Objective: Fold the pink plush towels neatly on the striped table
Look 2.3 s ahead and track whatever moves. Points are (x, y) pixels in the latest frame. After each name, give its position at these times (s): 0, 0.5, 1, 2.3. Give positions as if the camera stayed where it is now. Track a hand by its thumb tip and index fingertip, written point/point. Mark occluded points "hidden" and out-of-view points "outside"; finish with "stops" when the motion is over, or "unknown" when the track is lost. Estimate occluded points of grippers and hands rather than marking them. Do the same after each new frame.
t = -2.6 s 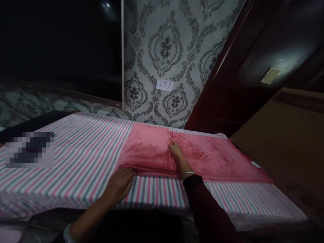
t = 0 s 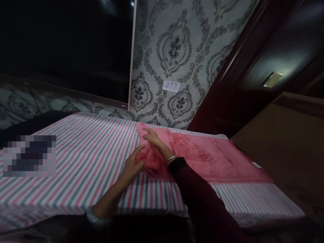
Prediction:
pink plush towel: (197, 155) (173, 137) (168, 158) (139, 152)
left hand: (144, 159)/(145, 146) (112, 124)/(110, 109) (84, 155)/(87, 150) unknown

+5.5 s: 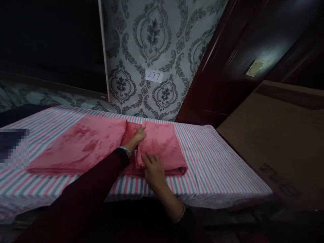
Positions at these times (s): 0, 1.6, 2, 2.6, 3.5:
right hand: (147, 168)/(140, 156) (164, 130)/(165, 124) (161, 133)/(163, 128) (163, 141)/(164, 135) (168, 153)/(168, 145)

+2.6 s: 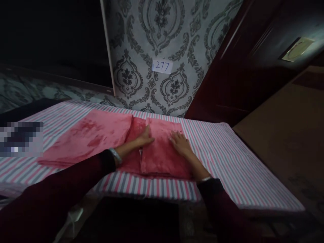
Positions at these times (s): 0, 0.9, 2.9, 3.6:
pink plush towel: (124, 142) (124, 142) (132, 145) (132, 145)
right hand: (171, 138)/(172, 131) (175, 151)/(176, 142) (186, 144)/(189, 145) (143, 144)/(148, 134)

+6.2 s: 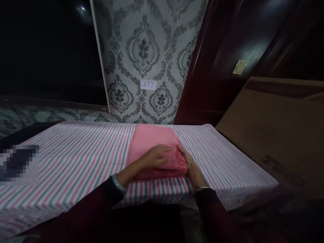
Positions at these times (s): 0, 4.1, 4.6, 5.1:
pink plush towel: (156, 150) (144, 157) stops
left hand: (166, 158)/(172, 151) (113, 163)/(112, 161) (111, 164)/(107, 170) (109, 165)/(107, 165)

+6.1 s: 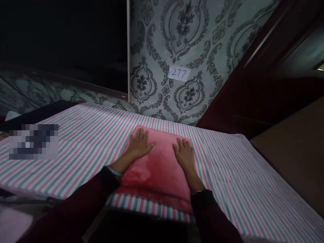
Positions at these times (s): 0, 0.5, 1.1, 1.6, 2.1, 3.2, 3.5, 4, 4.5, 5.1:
left hand: (153, 143)/(147, 131) (155, 145)/(151, 133) (153, 143)/(148, 132) (152, 142)/(147, 131) (151, 143)/(147, 131) (140, 163)/(141, 149) (141, 166)/(142, 151) (147, 170)/(148, 152) (141, 177)/(144, 157) (122, 171)/(136, 160)
right hand: (175, 145)/(178, 139) (178, 146)/(179, 140) (177, 145)/(179, 139) (177, 144)/(178, 138) (176, 145)/(178, 139) (267, 199)/(269, 193) (273, 201)/(277, 198) (164, 168)/(167, 154) (169, 177)/(171, 162) (200, 196)/(187, 173)

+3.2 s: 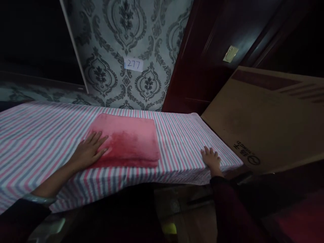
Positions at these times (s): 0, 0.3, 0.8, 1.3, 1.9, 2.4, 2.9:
pink plush towel: (124, 138) (124, 138) (124, 138) (124, 138) (123, 138) (115, 149) (115, 149)
left hand: (105, 147)/(106, 137) (106, 150)/(107, 138) (112, 151)/(112, 137) (107, 158)/(108, 142) (85, 155)/(98, 144) (113, 165)/(118, 149) (122, 177)/(126, 158)
right hand: (203, 150)/(206, 147) (206, 150)/(209, 149) (128, 147)/(130, 136) (133, 152)/(135, 142) (155, 157)/(145, 145) (133, 144)/(129, 136) (120, 134)/(120, 126)

